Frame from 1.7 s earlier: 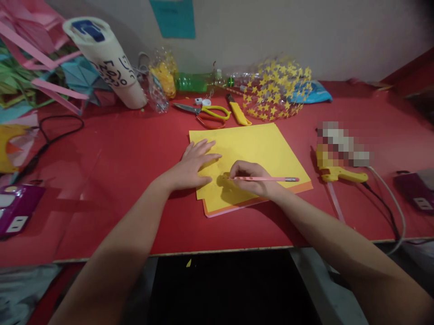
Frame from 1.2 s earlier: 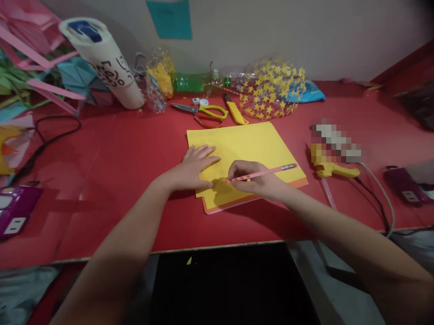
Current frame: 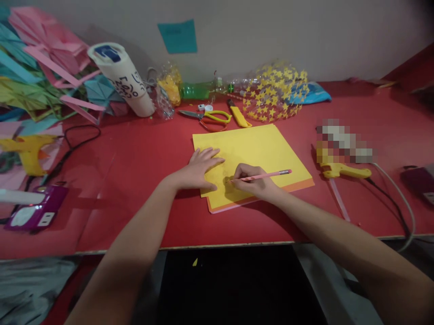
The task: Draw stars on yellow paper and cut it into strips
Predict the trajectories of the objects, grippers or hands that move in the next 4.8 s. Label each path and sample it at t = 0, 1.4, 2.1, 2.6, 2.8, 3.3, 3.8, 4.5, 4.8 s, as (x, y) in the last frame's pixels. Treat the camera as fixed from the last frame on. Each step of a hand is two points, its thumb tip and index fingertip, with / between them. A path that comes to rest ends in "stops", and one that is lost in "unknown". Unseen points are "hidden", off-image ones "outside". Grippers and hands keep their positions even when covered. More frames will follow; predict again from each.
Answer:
right hand: (232, 182)/(239, 183) (236, 185)/(243, 184) (231, 184)/(235, 185) (233, 182)/(240, 184) (236, 181)/(242, 183) (238, 183)/(243, 183) (235, 187)/(240, 187) (235, 175)/(240, 177) (243, 161)/(236, 159)

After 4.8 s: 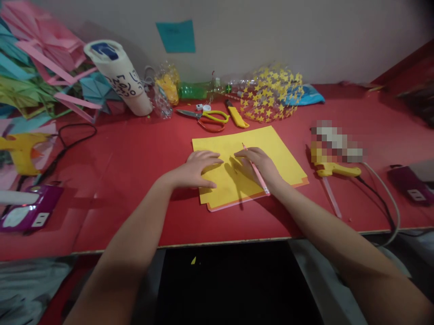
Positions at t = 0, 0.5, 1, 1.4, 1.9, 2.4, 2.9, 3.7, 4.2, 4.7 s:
pink pencil: (256, 171) (252, 171) (249, 144) (252, 144) (251, 138) (249, 142) stops
yellow paper sheet with pencilled stars: (244, 163) (245, 172) stops
left hand: (217, 187)/(224, 164) (208, 164)/(207, 151) (212, 171)/(213, 154) (208, 158)/(212, 154) (210, 163)/(214, 159) (201, 157)/(211, 156) (201, 156)/(213, 158) stops
right hand: (241, 160)/(234, 158) (237, 165)/(235, 164) (228, 150)/(230, 147) (229, 150)/(234, 148) (230, 148)/(233, 144) (229, 149)/(232, 149) (228, 149)/(232, 150) (227, 150)/(232, 150) (228, 149)/(232, 149) (227, 147)/(233, 147)

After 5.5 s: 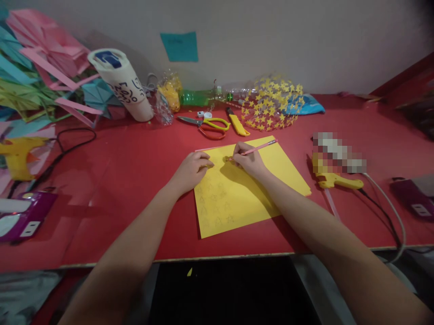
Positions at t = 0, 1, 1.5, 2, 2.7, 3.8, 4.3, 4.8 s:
pink pencil: (253, 150) (248, 154) (249, 154) (252, 153) (251, 154) (257, 155) (253, 158) (251, 160)
right hand: (233, 157)/(237, 158) (228, 158)/(230, 159) (230, 157)/(232, 159) (234, 158)/(236, 158) (232, 160)/(234, 159) (230, 160)/(233, 158) (229, 164)/(233, 162) (229, 166)/(233, 165)

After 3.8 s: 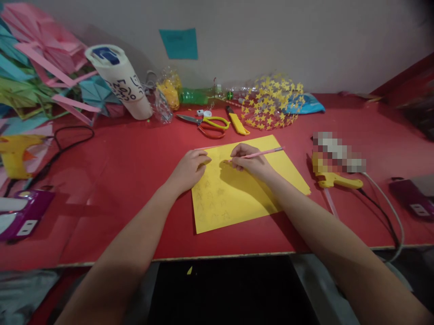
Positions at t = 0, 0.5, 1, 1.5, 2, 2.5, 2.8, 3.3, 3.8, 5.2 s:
pink pencil: (256, 154) (252, 157) (251, 159) (251, 158) (251, 158) (253, 157) (254, 158) (254, 158) (249, 161) (253, 159)

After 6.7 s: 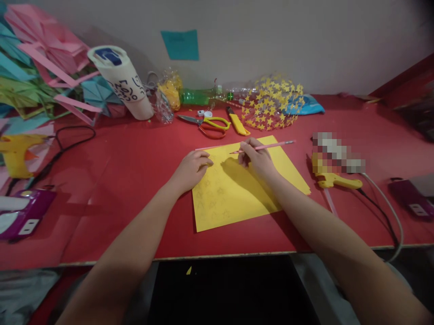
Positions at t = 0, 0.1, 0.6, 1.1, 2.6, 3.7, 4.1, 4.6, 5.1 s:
pink pencil: (262, 147) (264, 146) (255, 164) (254, 164) (258, 162) (251, 166) (252, 167) (255, 166) (257, 166)
right hand: (238, 142)/(244, 150) (236, 148)/(243, 150) (230, 168)/(236, 168) (229, 170)/(234, 170) (234, 168)/(238, 166) (226, 168)/(232, 168) (227, 168)/(232, 169) (231, 167)/(237, 168) (233, 167)/(238, 167)

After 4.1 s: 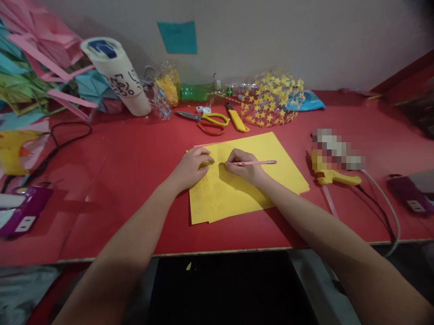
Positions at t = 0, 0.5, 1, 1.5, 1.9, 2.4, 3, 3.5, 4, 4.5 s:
pink pencil: (250, 163) (254, 163) (255, 163) (253, 166) (252, 167) (252, 165) (259, 166) (256, 165) stops
right hand: (225, 165)/(231, 166) (230, 164)/(236, 164) (232, 164)/(237, 164) (229, 167)/(234, 167) (228, 169)/(233, 169) (227, 167)/(233, 167) (229, 169)/(234, 166) (229, 170)/(234, 170) (228, 173)/(233, 173) (228, 169)/(234, 170)

